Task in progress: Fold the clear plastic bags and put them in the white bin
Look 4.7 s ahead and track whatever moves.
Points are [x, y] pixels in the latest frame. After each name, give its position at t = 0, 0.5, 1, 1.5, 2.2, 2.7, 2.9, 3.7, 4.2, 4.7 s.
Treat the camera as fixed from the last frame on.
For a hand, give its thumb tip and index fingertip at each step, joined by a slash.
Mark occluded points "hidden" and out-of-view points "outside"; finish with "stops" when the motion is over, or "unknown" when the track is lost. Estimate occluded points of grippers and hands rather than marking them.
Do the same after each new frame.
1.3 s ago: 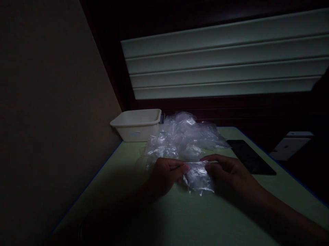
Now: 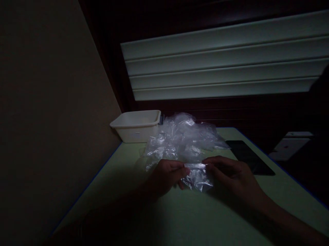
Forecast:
clear plastic bag: [197, 176] [195, 173] [197, 175] [196, 173] [194, 170] [196, 170] [196, 170] [194, 169] stops
left hand: [190, 170]/[190, 176] [188, 166]/[188, 173] [189, 168]/[191, 163] [189, 171]/[189, 157] [189, 166]/[192, 168] [190, 167]/[193, 164] [191, 168]/[193, 164] [191, 168]/[190, 166] stops
right hand: [206, 167]/[202, 166] [203, 165]/[198, 162] [206, 166]/[203, 167] [204, 165]/[201, 166] [203, 166]/[198, 160] [204, 165]/[198, 165] [209, 165]/[202, 168] [202, 167]/[198, 165] [202, 166]/[198, 169] [203, 164]/[200, 168]

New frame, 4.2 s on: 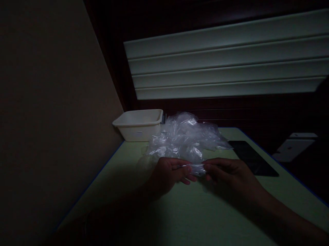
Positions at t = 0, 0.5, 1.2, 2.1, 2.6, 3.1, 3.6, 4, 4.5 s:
clear plastic bag: [196, 169] [197, 167] [183, 146] hidden hidden hidden hidden hidden hidden
clear plastic bag: hidden hidden hidden [159, 150] [159, 150] [159, 150] [159, 150] [162, 151] [187, 167]
left hand: [195, 169]/[192, 166] [193, 166]/[191, 166] [178, 145]/[176, 145] unknown
right hand: [204, 166]/[201, 169] [206, 163]/[202, 168] [208, 161]/[202, 160] [207, 165]/[200, 163] [209, 164]/[202, 163] [212, 158]/[206, 155] [206, 174]/[199, 165] [203, 175]/[197, 167] [214, 151]/[208, 146]

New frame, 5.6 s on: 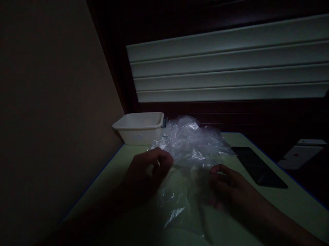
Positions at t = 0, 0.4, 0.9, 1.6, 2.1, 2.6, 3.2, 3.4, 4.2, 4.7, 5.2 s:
clear plastic bag: [185, 198] [194, 206] [191, 206] [201, 211] [204, 217] [196, 216] [204, 221] [205, 222] [206, 226] [216, 231] [215, 234]
left hand: [170, 159]/[169, 165] [181, 203]/[184, 190] [166, 174]/[173, 171] [190, 239]/[196, 200] [188, 239]/[199, 202] [175, 180]/[176, 170] [186, 219]/[193, 200] [190, 224]/[193, 209] [192, 232]/[196, 216] outside/[216, 237] outside/[222, 235]
right hand: [207, 177]/[210, 175] [209, 179]/[208, 169] [216, 198]/[206, 182] [219, 185]/[231, 205] [216, 190]/[223, 201] [216, 190]/[225, 204] [216, 190]/[236, 216] [219, 195]/[238, 223] [218, 197]/[220, 200] [224, 214]/[239, 223] [226, 209]/[232, 220]

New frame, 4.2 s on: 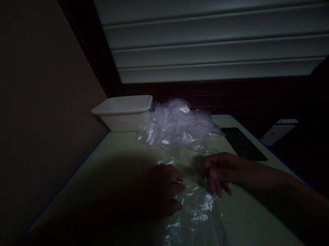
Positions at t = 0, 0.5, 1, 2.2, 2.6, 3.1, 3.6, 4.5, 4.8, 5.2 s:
clear plastic bag: [194, 202] [203, 204] [202, 207] [196, 206] [197, 205] [198, 201] [199, 201] [199, 204] [200, 203] [197, 211]
left hand: [181, 208]/[185, 193] [205, 230]/[203, 209] [204, 229]/[209, 207] [193, 213]/[196, 189] [196, 215]/[202, 181] [201, 213]/[205, 177] [201, 214]/[203, 175] [201, 217]/[203, 176] [201, 217]/[205, 175] [198, 196]/[204, 169]
right hand: [207, 175]/[208, 177] [212, 188]/[225, 194] [213, 184]/[218, 193] [201, 158]/[201, 181] [203, 170]/[206, 189] [207, 183]/[214, 199] [211, 190]/[221, 209] [223, 200]/[222, 216] [215, 195]/[212, 205] [218, 200]/[217, 215]

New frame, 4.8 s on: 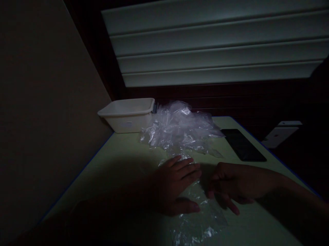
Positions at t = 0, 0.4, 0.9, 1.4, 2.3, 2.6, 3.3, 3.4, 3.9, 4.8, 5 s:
clear plastic bag: [199, 201] [196, 207] [198, 201] [199, 198] [197, 200] [194, 200] [192, 201] stops
left hand: [201, 214]/[205, 174] [198, 193]/[203, 168] [198, 207]/[199, 199] [198, 216]/[201, 193] [194, 209]/[196, 184] [187, 192]/[190, 173] [187, 186]/[190, 169] [184, 180]/[190, 165] [186, 168]/[187, 166] [192, 178]/[195, 160] [190, 176]/[195, 160]
right hand: [214, 193]/[212, 203] [217, 198]/[216, 212] [238, 227]/[214, 236] [205, 157]/[209, 165] [200, 170]/[192, 161] [201, 169]/[195, 163] [200, 182]/[192, 159] [201, 183]/[192, 159] stops

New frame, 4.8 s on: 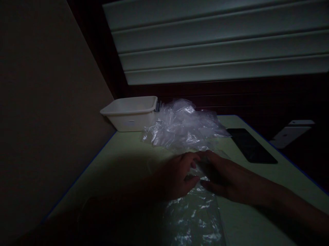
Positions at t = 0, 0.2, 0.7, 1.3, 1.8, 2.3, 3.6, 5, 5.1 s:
left hand: [197, 180]/[200, 161] [194, 177]/[200, 161] [196, 185]/[199, 180] [197, 193]/[197, 189] [197, 199]/[199, 190] [195, 202]/[203, 186] [195, 205]/[197, 190] stops
right hand: [207, 184]/[195, 160] [207, 185]/[194, 159] [206, 185]/[195, 157] [207, 180]/[199, 153] [206, 178]/[197, 152] [204, 162]/[204, 161] [206, 160]/[208, 163] [213, 187]/[212, 194] [214, 189]/[208, 193]

